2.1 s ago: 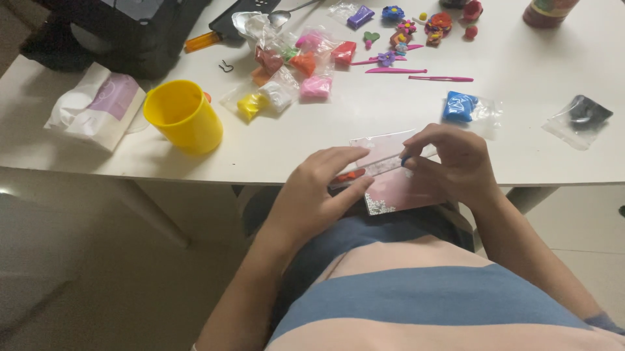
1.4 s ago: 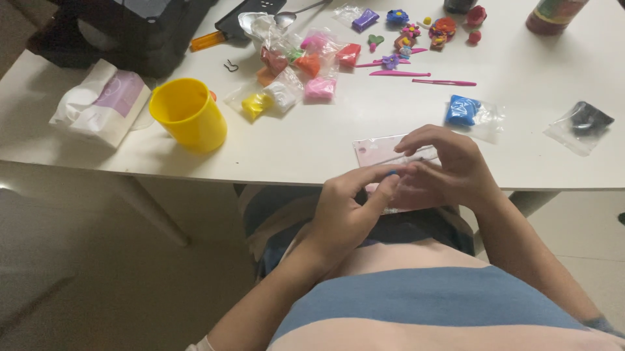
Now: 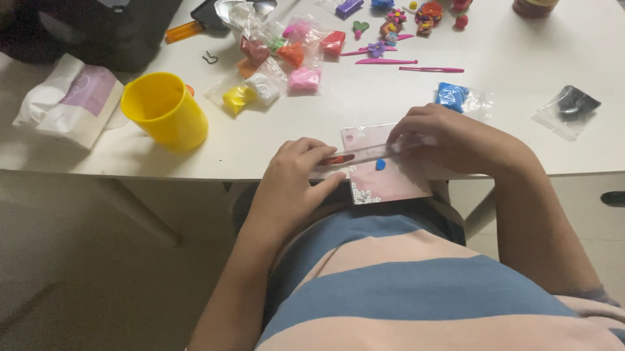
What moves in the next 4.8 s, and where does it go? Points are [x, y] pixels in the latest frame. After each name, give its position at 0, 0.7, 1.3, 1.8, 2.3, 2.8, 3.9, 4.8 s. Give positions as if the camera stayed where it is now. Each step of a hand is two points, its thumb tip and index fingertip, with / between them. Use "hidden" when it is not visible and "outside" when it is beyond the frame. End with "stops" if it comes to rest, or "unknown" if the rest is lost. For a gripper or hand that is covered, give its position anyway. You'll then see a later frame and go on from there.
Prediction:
clear ruler with red-orange clay on one end: [376, 152] [382, 105] [390, 98] [379, 101] [354, 147] [353, 134] [352, 123] [348, 130]
pink card in plastic sleeve: [385, 164] [384, 161] [374, 145] [378, 141] [373, 139] [364, 133] stops
small lump of blue clay: [380, 165] [380, 165] [380, 165] [380, 165] [380, 165] [361, 140] hidden hidden
left hand: [342, 176]/[336, 152] [392, 197]/[383, 158] [384, 184]/[372, 148] [386, 181]/[371, 141] [370, 196]/[371, 182] [356, 189]/[361, 172] stops
right hand: [404, 152]/[389, 148] [409, 120]/[401, 112] [420, 107]/[407, 101] [398, 120]/[391, 100] [372, 159]/[367, 139] [365, 140]/[367, 125] [363, 128]/[366, 118] [358, 136]/[358, 121]

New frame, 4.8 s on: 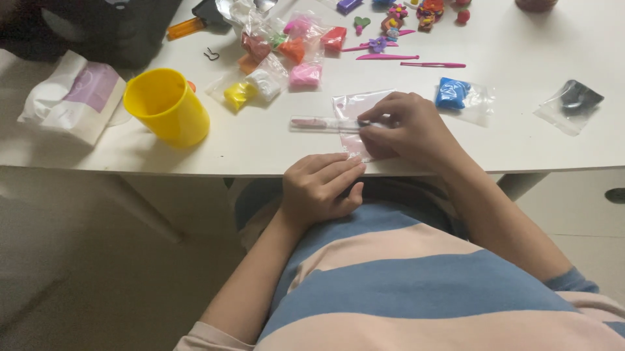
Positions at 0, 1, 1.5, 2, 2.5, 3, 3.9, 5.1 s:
clear ruler with red-orange clay on one end: [352, 126] [351, 124] [353, 113] [397, 85] [403, 84] [395, 103] [401, 121] [419, 123]
small lump of blue clay: hidden hidden [357, 121] hidden hidden hidden [363, 150] [366, 149]
left hand: [364, 183]/[366, 166] [363, 181]/[366, 169] [362, 181]/[366, 167] [380, 157]/[371, 118] [378, 158]/[371, 123] [370, 157]/[371, 127] [357, 154]/[362, 144] [359, 155]/[363, 142]
right hand: [362, 131]/[362, 116] [362, 128]/[363, 115] [363, 122]/[365, 106] [407, 98]/[413, 85] [421, 99]/[416, 94] [411, 101]/[408, 105] [424, 124]/[409, 120] [373, 156]/[372, 148]

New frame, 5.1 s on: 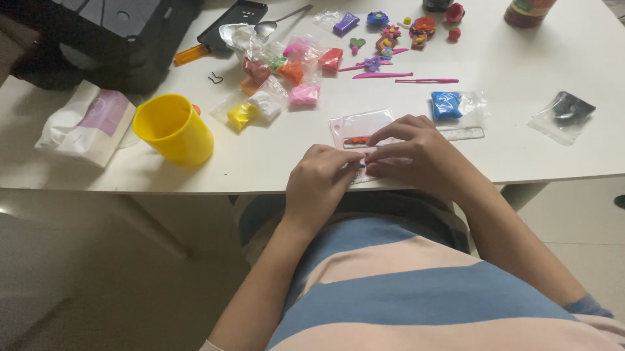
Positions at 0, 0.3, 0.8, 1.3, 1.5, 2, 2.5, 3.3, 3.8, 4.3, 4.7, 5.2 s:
small lump of blue clay: [362, 163] hidden hidden hidden hidden [361, 155] [358, 147] [344, 153] [343, 150] [356, 149] stops
left hand: [355, 169]/[359, 157] [357, 170]/[360, 158] [356, 167]/[359, 155] [357, 166]/[360, 141] [357, 164]/[359, 141] [354, 157]/[355, 139] [344, 153]/[346, 138] [337, 150]/[337, 135] [341, 149]/[339, 132] [355, 146]/[357, 130] stops
right hand: [369, 170]/[368, 162] [362, 171]/[362, 163] [362, 167]/[363, 160] [365, 165]/[363, 157] [366, 162]/[362, 154] [375, 154]/[371, 148] [379, 139]/[375, 134] [385, 134]/[380, 125] [376, 158]/[368, 154] [382, 137]/[375, 132] [361, 151]/[358, 141] [362, 148]/[360, 140]

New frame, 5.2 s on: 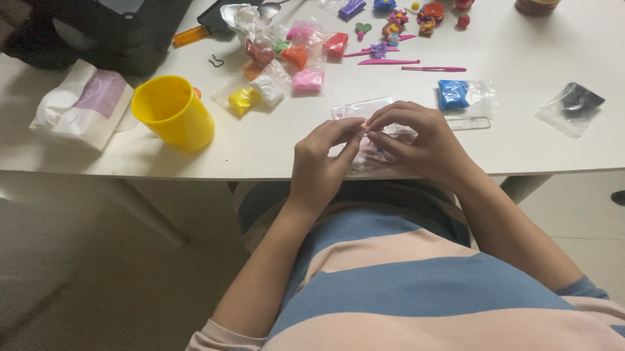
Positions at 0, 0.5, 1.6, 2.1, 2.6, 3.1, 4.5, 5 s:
clear ruler with red-orange clay on one end: [419, 126] [419, 126] [419, 126] [419, 126] [415, 130] [409, 124] [460, 170] [463, 173]
small lump of blue clay: [366, 134] [364, 154] stops
thin blue clay strip: hidden [381, 129] [366, 115] [370, 113] [378, 110] [385, 104] [427, 115] [421, 126]
left hand: [362, 132]/[365, 120] [369, 147]/[375, 130] [364, 128]/[359, 111] [360, 136]/[354, 119] [350, 140]/[344, 131] [348, 133]/[347, 113] [416, 226]/[406, 157] [416, 218]/[430, 183]
right hand: [368, 137]/[367, 128] [383, 124]/[381, 118] [364, 111]/[361, 106] [371, 108]/[369, 103] [379, 106]/[379, 99] [386, 100]/[387, 91] [432, 112]/[434, 110] [424, 118]/[431, 116]

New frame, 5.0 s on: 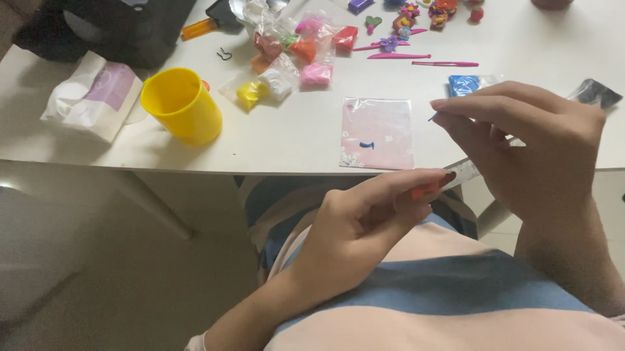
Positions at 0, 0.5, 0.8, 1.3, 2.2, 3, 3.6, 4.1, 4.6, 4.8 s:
clear ruler with red-orange clay on one end: [475, 166] [467, 144] [473, 148] [469, 153] [465, 156] [382, 184] [404, 189] [399, 190] stops
thin blue clay strip: [432, 118] [433, 126] [416, 163] [406, 172] [409, 179] [414, 214] [397, 145] [363, 137] stops
left hand: [425, 211]/[440, 176] [412, 193]/[416, 151] [415, 194]/[420, 155] [412, 195]/[416, 157] [407, 188]/[412, 152] [350, 172]/[346, 132] [396, 175]/[355, 100] [369, 163]/[364, 103] [346, 158]/[358, 105] [346, 155]/[359, 106]
right hand: [436, 110]/[442, 108] [440, 116]/[449, 111] [424, 153]/[424, 152] [413, 173]/[406, 168] [417, 172]/[413, 167] [424, 204]/[414, 206] [412, 132]/[404, 126] [379, 122]/[369, 119] [372, 126]/[361, 126] [374, 128]/[362, 125]

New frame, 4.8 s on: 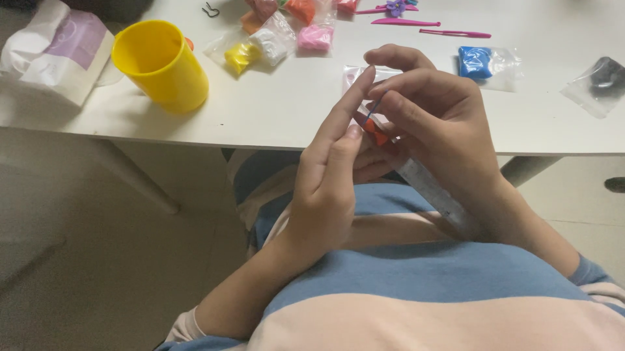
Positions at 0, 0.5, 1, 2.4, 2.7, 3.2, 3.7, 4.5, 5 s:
clear ruler with red-orange clay on one end: [412, 172] [413, 172] [414, 170] [414, 171] [412, 173] [411, 176] [408, 178] [408, 183] [408, 185]
thin blue clay strip: [371, 111] [376, 112] [379, 114] [377, 124] [379, 130] [387, 135] [373, 133] [372, 138] hidden
left hand: [353, 129]/[369, 73] [364, 129]/[373, 76] [360, 125]/[375, 73] [359, 122]/[374, 71] [364, 119]/[386, 81] [373, 123]/[390, 89] [359, 121]/[389, 93] [358, 124]/[390, 93] [371, 126]/[389, 94]
right hand: [387, 99]/[373, 96] [391, 102]/[377, 100] [401, 109]/[387, 104] [396, 133]/[387, 125] [394, 133]/[388, 127] [391, 140]/[389, 132] [385, 150]/[388, 137] [380, 162]/[381, 150] [381, 160]/[385, 148]

